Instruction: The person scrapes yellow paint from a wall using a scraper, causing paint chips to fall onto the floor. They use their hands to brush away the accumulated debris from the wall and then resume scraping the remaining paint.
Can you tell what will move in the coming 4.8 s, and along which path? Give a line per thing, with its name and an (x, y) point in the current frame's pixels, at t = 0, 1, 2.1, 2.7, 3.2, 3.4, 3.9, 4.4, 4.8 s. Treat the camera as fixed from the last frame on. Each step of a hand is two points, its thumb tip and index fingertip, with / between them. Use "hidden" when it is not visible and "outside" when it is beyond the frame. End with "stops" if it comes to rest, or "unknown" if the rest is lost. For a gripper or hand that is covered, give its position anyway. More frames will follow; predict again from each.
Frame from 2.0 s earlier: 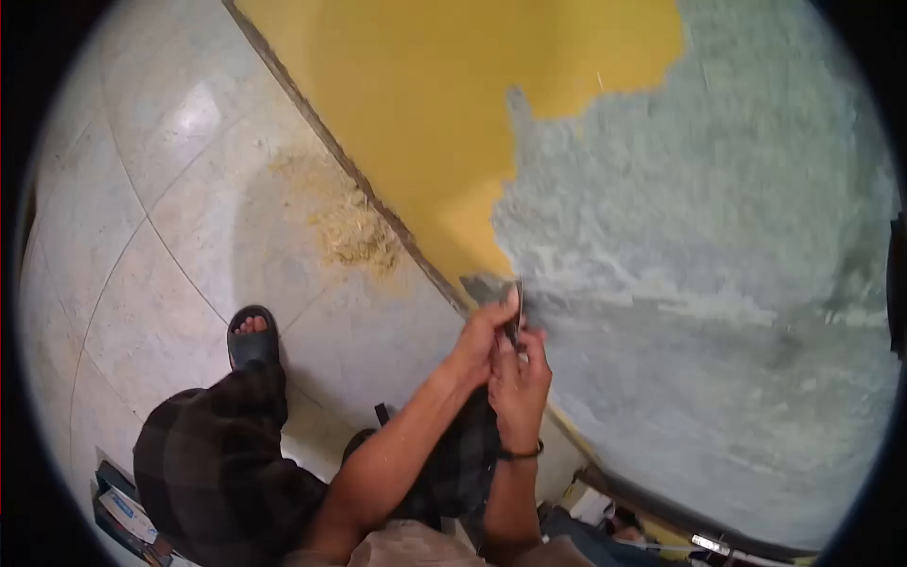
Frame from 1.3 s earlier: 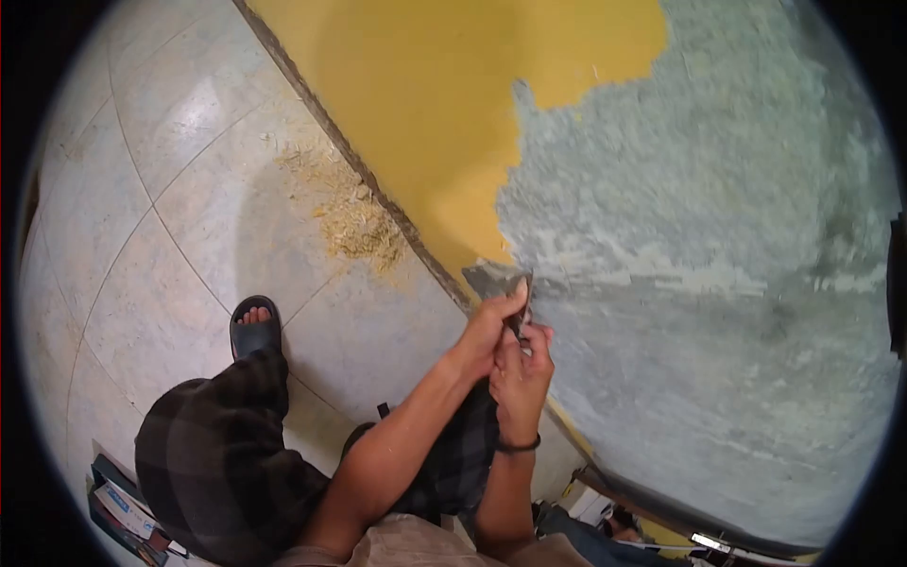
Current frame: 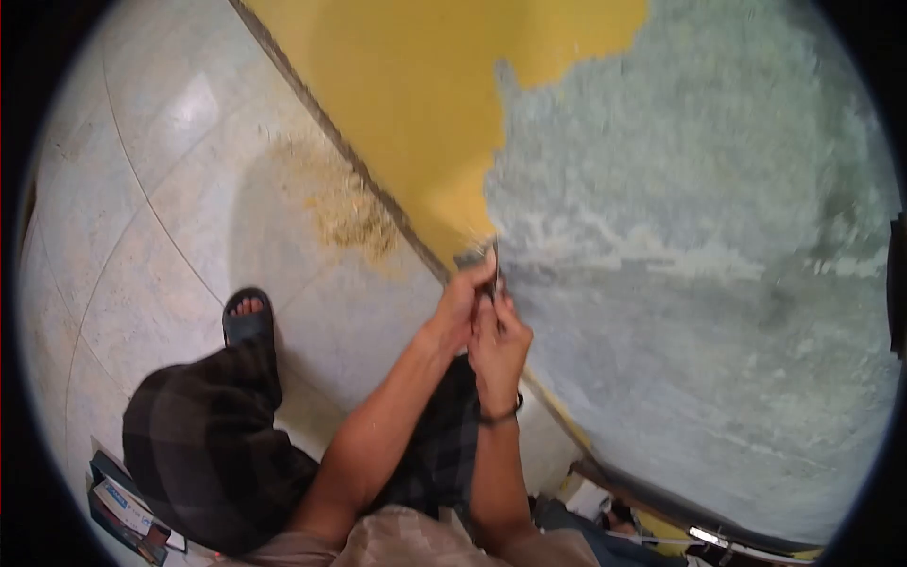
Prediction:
left hand: (491, 246)/(501, 278) (495, 262)/(500, 288) (478, 251)/(483, 273) (485, 257)/(492, 282) (483, 258)/(493, 283) (482, 261)/(488, 278) (483, 260)/(490, 281) stops
right hand: (488, 306)/(484, 297) (487, 310)/(481, 307) (469, 302)/(467, 292) (479, 304)/(476, 296) (488, 320)/(488, 305) (483, 313)/(488, 298) stops

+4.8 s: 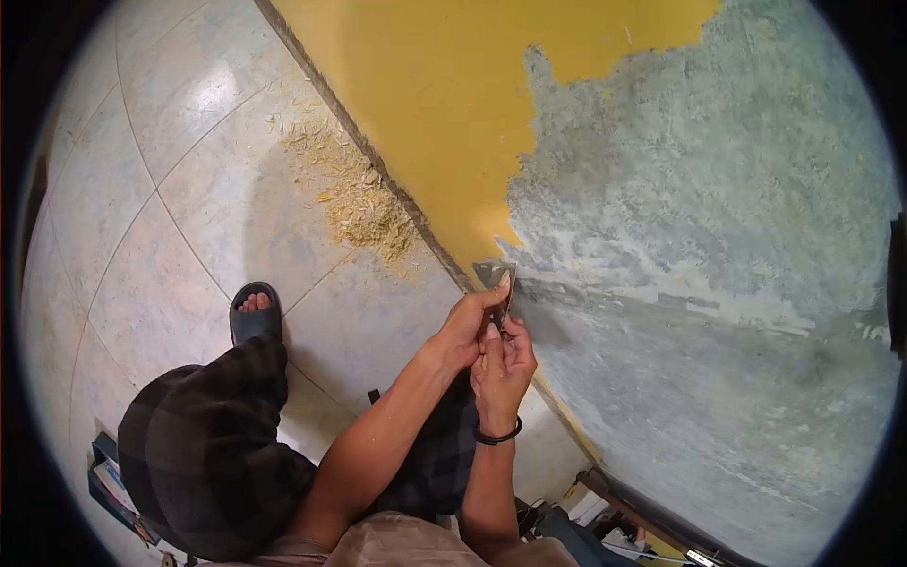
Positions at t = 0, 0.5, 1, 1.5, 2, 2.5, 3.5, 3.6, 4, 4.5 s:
metal paint scraper: (500, 291) (494, 290) (492, 287) (482, 278) (493, 292) (493, 291) (482, 278) (480, 282) (474, 284) (471, 283)
left hand: (503, 277)/(510, 300) (495, 269)/(508, 283) (494, 272)/(502, 295) (491, 266)/(500, 283) (498, 277)/(506, 292) (495, 265)/(505, 282) (482, 267)/(492, 289) (477, 267)/(488, 290) (469, 266)/(480, 286) (461, 265)/(475, 278)
right hand: (494, 330)/(500, 321) (492, 318)/(496, 308) (487, 320)/(493, 309) (480, 316)/(487, 303) (488, 325)/(491, 317) (488, 316)/(488, 310) (479, 302)/(485, 295) (477, 308)/(482, 300) (469, 306)/(472, 299) (462, 299)/(464, 293)

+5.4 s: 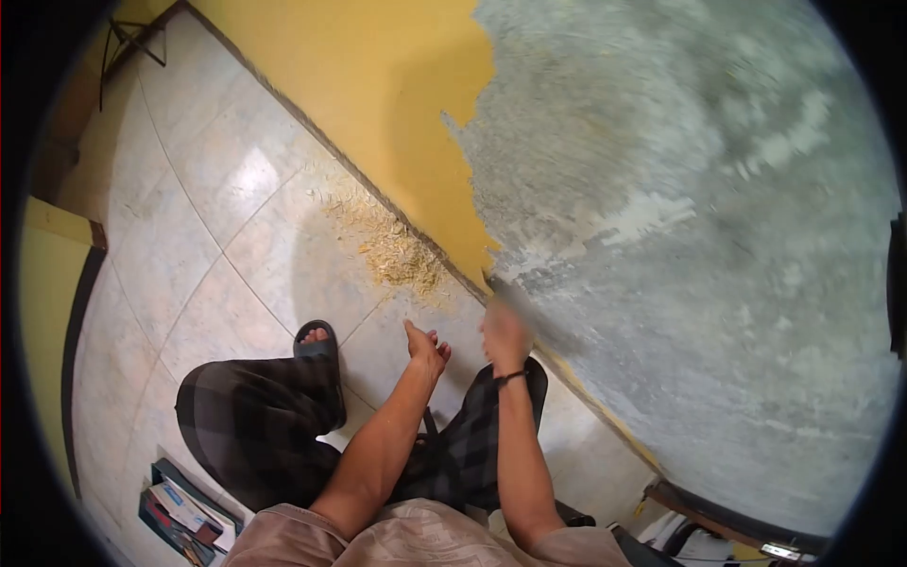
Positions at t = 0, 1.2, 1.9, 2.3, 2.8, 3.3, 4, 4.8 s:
metal paint scraper: (502, 295) (492, 329) (505, 291) (497, 281) (480, 266) (493, 278) (481, 265) (483, 264)
left hand: (412, 316)/(436, 328) (487, 310)/(497, 333) (496, 268)/(508, 284) (495, 269)/(503, 286) (482, 252)/(494, 272) (494, 269)/(503, 281) (482, 253)/(491, 270) (472, 244)/(486, 257)
right hand: (473, 325)/(476, 313) (484, 355)/(490, 334) (494, 313)/(501, 295) (486, 313)/(494, 299) (485, 295)/(484, 283) (490, 308)/(493, 297) (479, 295)/(479, 287) (470, 286)/(472, 279)

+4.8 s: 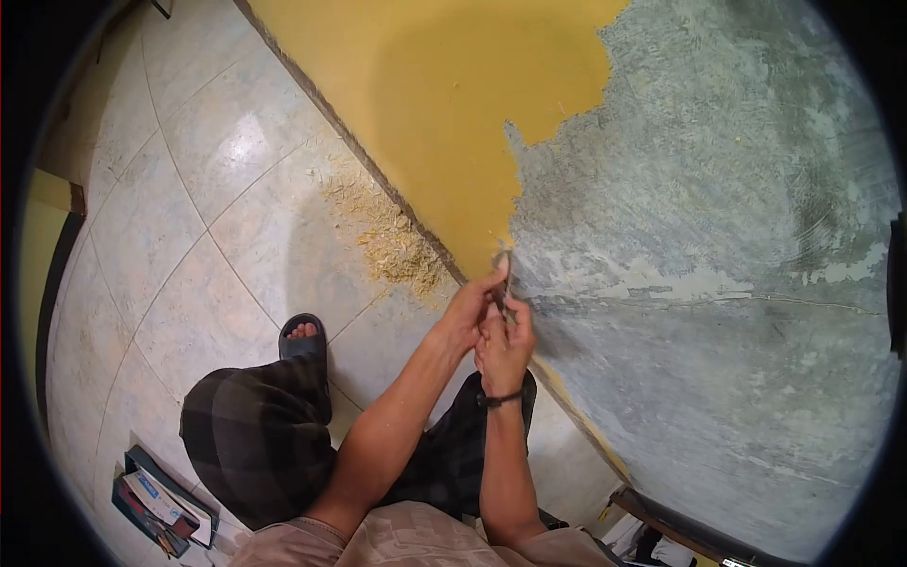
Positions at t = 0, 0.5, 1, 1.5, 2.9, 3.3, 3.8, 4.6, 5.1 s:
metal paint scraper: (503, 281) (488, 258) (498, 267) (509, 274) (471, 197) (490, 223) (465, 188) (505, 215) (496, 204)
left hand: (494, 257)/(506, 272) (488, 248)/(500, 261) (493, 243)/(505, 256) (506, 245)/(511, 263) (482, 195)/(491, 212) (494, 211)/(501, 231) (467, 177)/(475, 204) (505, 198)/(512, 228) (496, 181)/(506, 194)
right hand: (489, 304)/(491, 296) (482, 290)/(489, 279) (485, 294)/(493, 284) (494, 297)/(499, 288) (471, 246)/(479, 233) (477, 256)/(487, 246) (459, 226)/(470, 216) (492, 244)/(500, 233) (483, 236)/(489, 225)

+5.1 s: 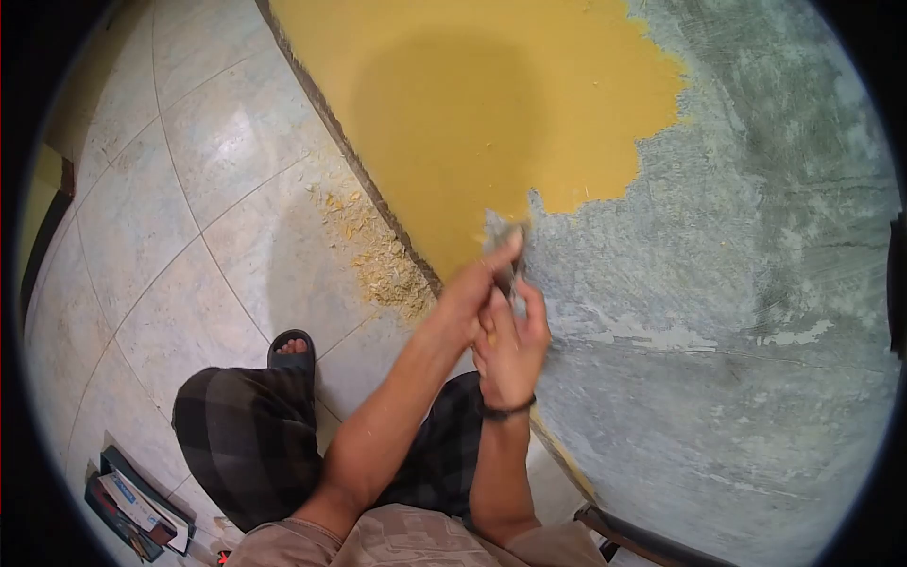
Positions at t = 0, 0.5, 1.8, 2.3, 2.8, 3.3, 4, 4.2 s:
metal paint scraper: (509, 258) (522, 272) (513, 247) (464, 337) (480, 378) (509, 345) (493, 317) (502, 327)
left hand: (509, 235)/(515, 247) (520, 244)/(520, 269) (502, 212)/(510, 225) (461, 319)/(470, 338) (484, 361)/(480, 377) (505, 330)/(510, 351) (491, 302)/(501, 318) (503, 320)/(508, 336)
right hand: (499, 288)/(503, 278) (507, 307)/(515, 295) (501, 278)/(504, 268) (455, 356)/(459, 345) (470, 400)/(476, 383) (503, 373)/(504, 358) (490, 344)/(493, 333) (497, 356)/(500, 348)

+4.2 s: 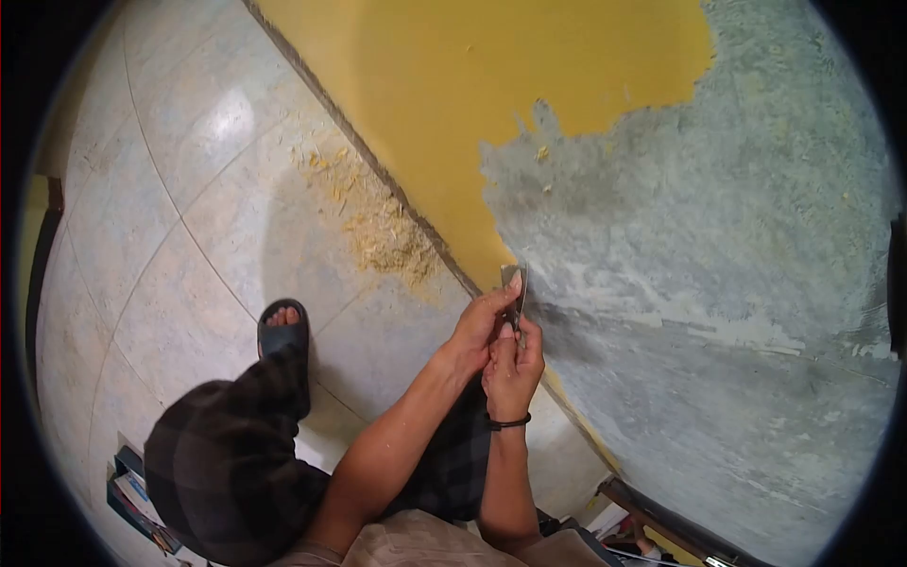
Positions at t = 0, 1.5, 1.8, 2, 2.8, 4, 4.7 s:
metal paint scraper: (513, 295) (480, 258) (490, 271) (485, 263) (487, 255) (479, 232) (477, 216)
left hand: (514, 286)/(521, 307) (485, 253)/(502, 265) (489, 246)/(499, 265) (487, 240)/(499, 258) (486, 230)/(506, 238) (479, 208)/(483, 246) (477, 192)/(487, 216)
right hand: (507, 333)/(512, 321) (480, 303)/(485, 294) (478, 304)/(482, 296) (477, 303)/(480, 295) (472, 282)/(475, 273) (470, 271)/(472, 259) (463, 239)/(467, 232)

